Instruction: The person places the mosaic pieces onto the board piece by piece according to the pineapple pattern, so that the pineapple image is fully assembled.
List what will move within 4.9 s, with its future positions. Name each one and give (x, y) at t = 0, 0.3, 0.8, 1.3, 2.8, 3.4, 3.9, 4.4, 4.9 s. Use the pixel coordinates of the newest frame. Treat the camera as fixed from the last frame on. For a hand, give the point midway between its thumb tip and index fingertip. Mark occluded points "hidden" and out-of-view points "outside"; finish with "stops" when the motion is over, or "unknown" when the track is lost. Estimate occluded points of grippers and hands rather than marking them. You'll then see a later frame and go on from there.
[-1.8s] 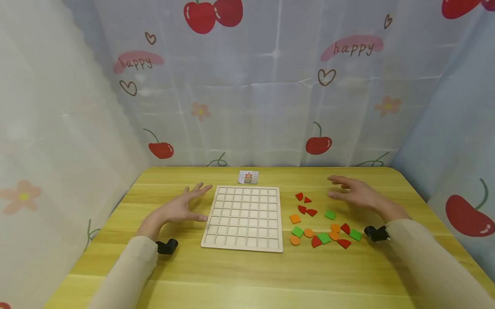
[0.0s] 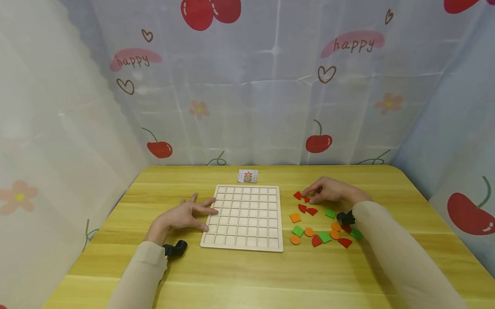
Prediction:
red triangle piece: (307, 199) (309, 200) (310, 200) (308, 197) (245, 196) stops
right hand: (309, 200) (311, 200) (313, 200) (312, 197) (250, 195) (251, 196) (274, 191) (300, 194) (301, 197)

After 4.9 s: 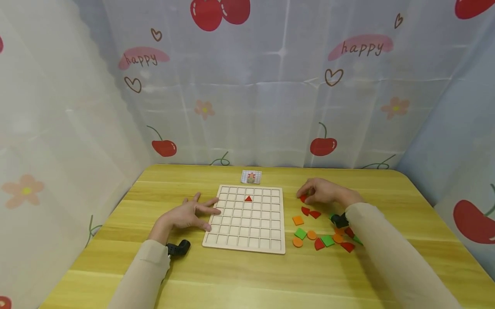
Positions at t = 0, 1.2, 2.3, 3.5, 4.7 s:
red quarter-circle piece: (303, 198) (308, 197) (285, 188) (240, 204) (239, 203)
right hand: (304, 200) (311, 198) (290, 190) (245, 205) (244, 205)

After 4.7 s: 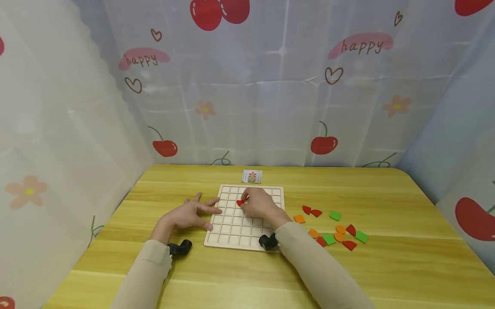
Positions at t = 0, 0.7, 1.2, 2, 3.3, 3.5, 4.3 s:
orange square piece: (299, 219) (299, 219) (299, 219) (299, 220) (292, 210) (284, 205) (251, 203)
right hand: (246, 204) (270, 204) (291, 210) (302, 220) (296, 210) (288, 205) (256, 203)

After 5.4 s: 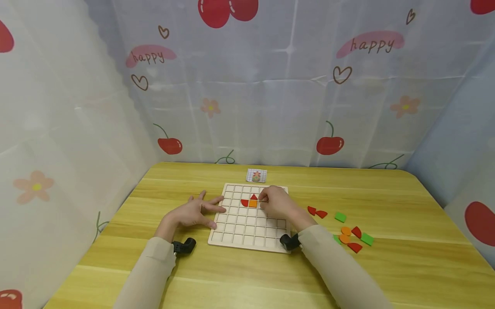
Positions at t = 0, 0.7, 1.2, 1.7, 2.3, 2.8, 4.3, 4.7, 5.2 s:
red quarter-circle piece: (321, 214) (321, 214) (321, 214) (320, 216) (320, 220) (320, 220) (275, 198) (262, 200) (260, 203)
right hand: (264, 203) (302, 208) (321, 216) (322, 218) (322, 222) (321, 222) (277, 201) (263, 202) (264, 205)

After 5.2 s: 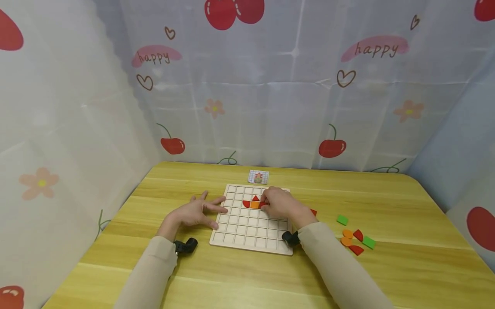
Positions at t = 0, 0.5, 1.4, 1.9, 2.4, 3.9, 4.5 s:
red quarter-circle piece: (314, 212) (314, 212) (314, 212) (314, 212) (310, 212) (247, 209) (244, 212)
right hand: (266, 206) (267, 205) (300, 205) (316, 212) (313, 214) (253, 211) (251, 213)

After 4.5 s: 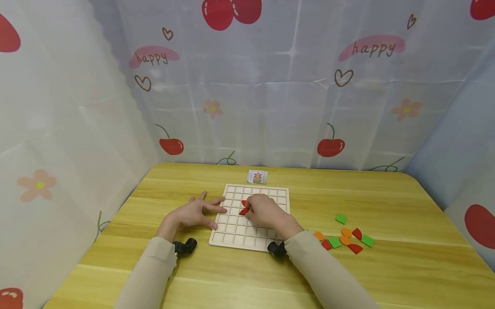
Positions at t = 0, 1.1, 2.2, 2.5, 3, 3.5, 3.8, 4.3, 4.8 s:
orange round piece: (346, 233) (346, 233) (346, 233) (346, 233) (347, 234) (344, 235) (342, 233) (329, 218) (299, 206)
right hand: (250, 213) (263, 212) (330, 217) (343, 229) (348, 238) (344, 237) (342, 235) (329, 221) (301, 208)

